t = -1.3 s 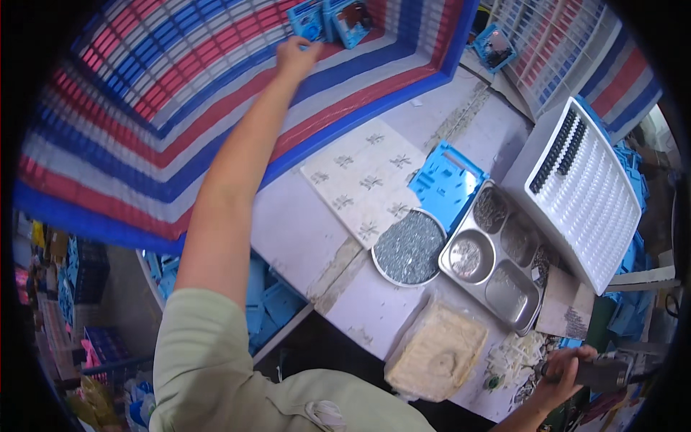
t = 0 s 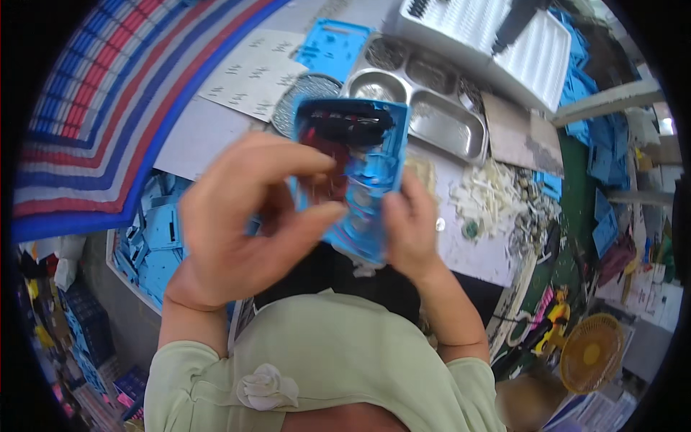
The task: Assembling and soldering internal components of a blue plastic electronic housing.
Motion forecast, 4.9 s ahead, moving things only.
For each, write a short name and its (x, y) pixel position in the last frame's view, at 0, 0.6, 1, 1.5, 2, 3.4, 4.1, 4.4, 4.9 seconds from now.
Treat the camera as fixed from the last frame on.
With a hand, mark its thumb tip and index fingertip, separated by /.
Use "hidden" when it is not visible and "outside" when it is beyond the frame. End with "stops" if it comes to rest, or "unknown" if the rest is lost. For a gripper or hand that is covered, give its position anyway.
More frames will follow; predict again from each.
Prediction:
blue plastic housing with circuit board and wires: (351, 173) (385, 199) stops
left hand: (335, 201)/(321, 170) (340, 251)/(341, 241) (336, 254)/(338, 246) (370, 276)/(383, 263) (324, 263)/(318, 260) (333, 258)/(336, 248) (328, 252)/(338, 241) (328, 252)/(336, 242) (387, 191)/(398, 180)
right hand: (369, 196)/(363, 162) (422, 200)/(430, 213) (416, 229)/(430, 236) (396, 337)/(397, 322) (352, 255)/(352, 237) (471, 4)/outside (398, 241)/(402, 230) (395, 247)/(403, 234) (482, 204)/(489, 195)

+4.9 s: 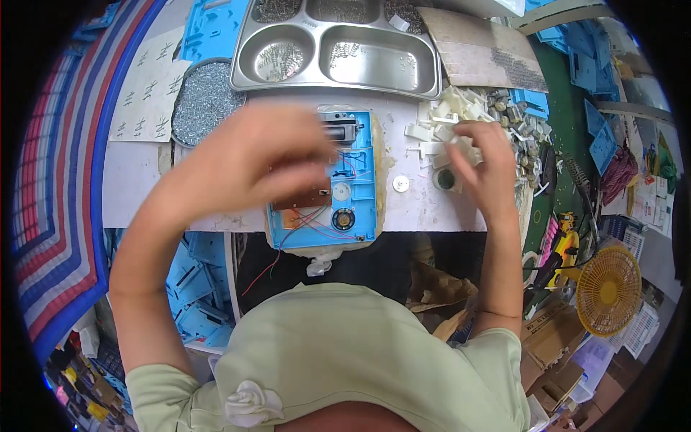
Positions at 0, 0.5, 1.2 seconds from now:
white plastic lever piece: hidden (471, 190) (374, 240)
left hand: (313, 175)/(323, 157) (353, 41)/(345, 38) (302, 222)/(311, 205)
right hand: (453, 147)/(459, 134) (475, 192)/(482, 178) (377, 254)/(393, 230)

